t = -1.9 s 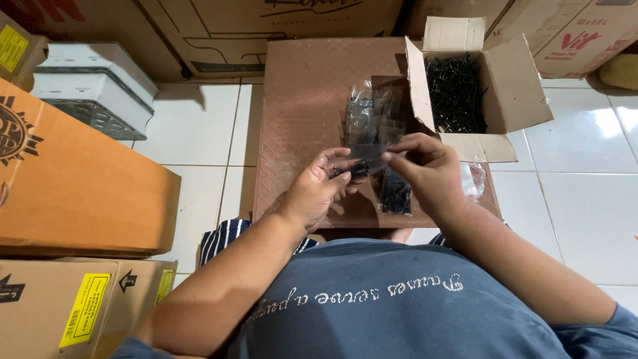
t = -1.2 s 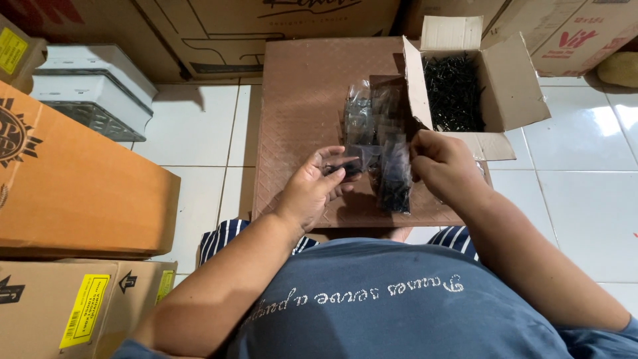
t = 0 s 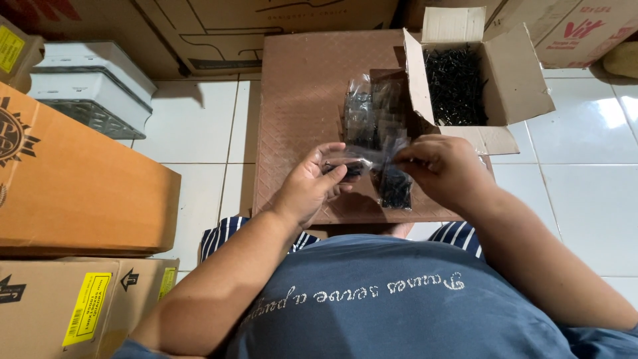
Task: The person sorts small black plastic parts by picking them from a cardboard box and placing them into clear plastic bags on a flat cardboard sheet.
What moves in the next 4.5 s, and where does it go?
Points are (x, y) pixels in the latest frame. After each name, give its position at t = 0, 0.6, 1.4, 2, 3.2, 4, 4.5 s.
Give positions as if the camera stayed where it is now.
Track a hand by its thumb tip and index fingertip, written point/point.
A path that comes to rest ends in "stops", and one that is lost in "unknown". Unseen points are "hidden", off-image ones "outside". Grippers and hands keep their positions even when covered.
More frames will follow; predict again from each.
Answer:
clear plastic bag of black parts: (353, 165) (355, 166) (355, 167) (350, 166) (351, 164) (360, 177) (357, 178)
pinch of small black plastic parts: (392, 163) (378, 158) hidden hidden hidden hidden hidden
pinch of small black plastic parts: hidden hidden hidden hidden (482, 105) (385, 169) (391, 171)
left hand: (341, 169)/(339, 146) (350, 176)/(347, 151) (344, 171)/(342, 150) (343, 166)/(340, 148) (343, 167)/(343, 150) (353, 181)/(351, 160) (350, 184)/(348, 164)
right hand: (400, 162)/(393, 156) (380, 164)/(388, 157) (386, 183)/(387, 157) (456, 102)/(456, 92) (486, 98)/(483, 95) (388, 172)/(388, 165) (392, 177)/(392, 168)

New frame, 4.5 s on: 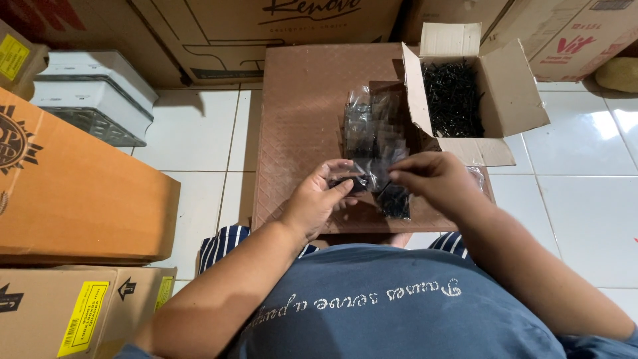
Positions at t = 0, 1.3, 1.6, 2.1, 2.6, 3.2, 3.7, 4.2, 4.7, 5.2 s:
pinch of small black plastic parts: hidden hidden hidden hidden (479, 101) (468, 120) (391, 169) (385, 168) (381, 172) (391, 168)
left hand: (349, 185)/(347, 166) (351, 177)/(351, 159) (346, 176)/(344, 158) (342, 175)/(340, 159) (343, 179)/(343, 161) (346, 175)/(347, 158) (358, 182)/(355, 162) (358, 184)/(357, 165) (355, 182)/(359, 170) (355, 172)/(357, 161)
right hand: (389, 178)/(389, 170) (393, 165)/(387, 160) (471, 115)/(470, 106) (469, 112)/(471, 109) (491, 107)/(481, 102) (474, 123)/(471, 117) (396, 171)/(399, 161) (387, 173)/(390, 165) (387, 179)/(386, 168) (395, 167)/(403, 159)

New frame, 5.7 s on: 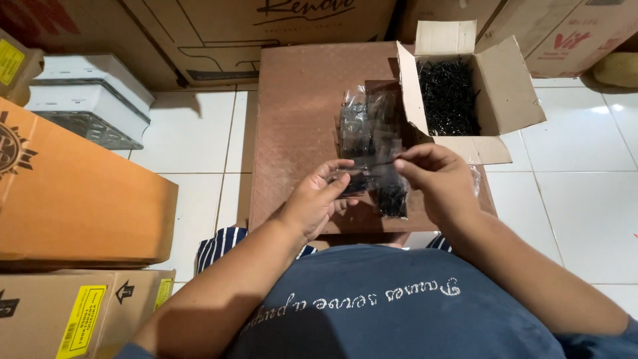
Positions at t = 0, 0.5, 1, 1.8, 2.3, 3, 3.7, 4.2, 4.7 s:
clear plastic bag of black parts: (359, 177) (360, 180) (360, 182) (362, 185) (363, 187) (362, 178) (346, 178) (346, 174) (347, 173)
pinch of small black plastic parts: (388, 163) (377, 177) (375, 180) hidden hidden hidden hidden hidden hidden
left hand: (347, 175)/(350, 163) (349, 176)/(353, 165) (351, 178)/(355, 166) (356, 184)/(359, 168) (361, 189)/(365, 173) (340, 170)/(356, 166) (325, 163)/(336, 166) stops
right hand: (389, 163)/(401, 156) (380, 189)/(381, 174) (379, 189)/(378, 179) (383, 189)/(380, 179) (377, 182)/(376, 173) (383, 180)/(384, 176) (433, 128)/(438, 115) (433, 132)/(433, 127) (439, 129)/(435, 129)

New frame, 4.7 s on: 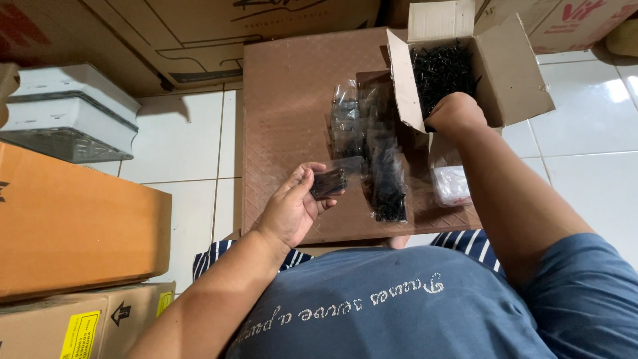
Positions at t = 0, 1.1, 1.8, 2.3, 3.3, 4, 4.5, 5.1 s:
clear plastic bag of black parts: (333, 179) (334, 182) (343, 188) (343, 188) (343, 193) (346, 190) stops
pinch of small black plastic parts: hidden (411, 140) (368, 170) (355, 174) (356, 184) (364, 178) (372, 178) (371, 186)
left hand: (309, 169)/(320, 168) (306, 173)/(318, 170) (319, 179)/(331, 177) (336, 188)/(334, 177) (327, 184)/(332, 180) (338, 192)/(340, 181) (334, 189)/(338, 179) (332, 190)/(337, 180)
right hand: (433, 122)/(429, 121) (414, 149)/(417, 140) (366, 177)/(368, 164) (354, 181)/(361, 167) (366, 193)/(356, 182) (368, 183)/(367, 171) (374, 182)/(377, 175) (378, 197)/(371, 188)

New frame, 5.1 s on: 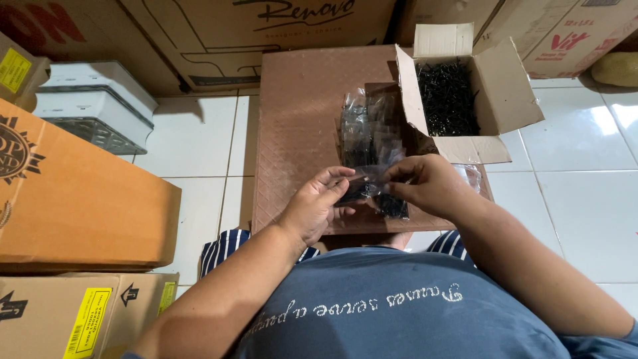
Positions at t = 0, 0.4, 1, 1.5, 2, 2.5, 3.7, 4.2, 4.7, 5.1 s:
clear plastic bag of black parts: (360, 185) (358, 187) (361, 192) (359, 187) (357, 184) (355, 174) (360, 173) (358, 172) stops
left hand: (346, 183)/(350, 175) (347, 180)/(353, 173) (358, 187)/(359, 179) (357, 190)/(359, 171) (360, 194)/(360, 181) (357, 187)/(353, 179) (363, 195)/(358, 177) (372, 194)/(365, 176) (360, 193)/(353, 173) (358, 193)/(351, 173)
right hand: (387, 191)/(381, 184) (387, 178)/(381, 173) (365, 188)/(365, 184) (370, 189)/(369, 176) (368, 183)/(367, 173) (371, 194)/(369, 179) (369, 195)/(373, 188) (368, 197)/(370, 190) (371, 191)/(367, 182) (371, 191)/(368, 183)

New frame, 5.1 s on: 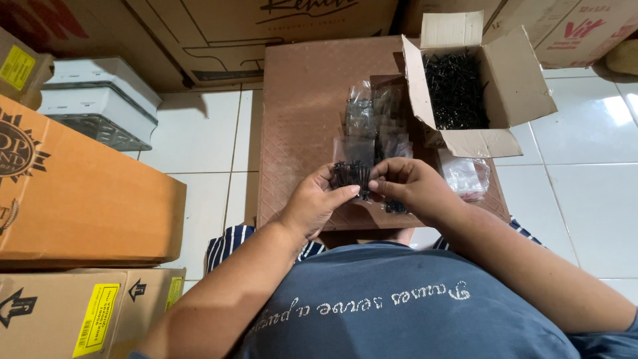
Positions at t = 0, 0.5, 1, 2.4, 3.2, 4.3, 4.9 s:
clear plastic bag of black parts: (353, 170) (356, 172) (359, 175) (362, 174) stops

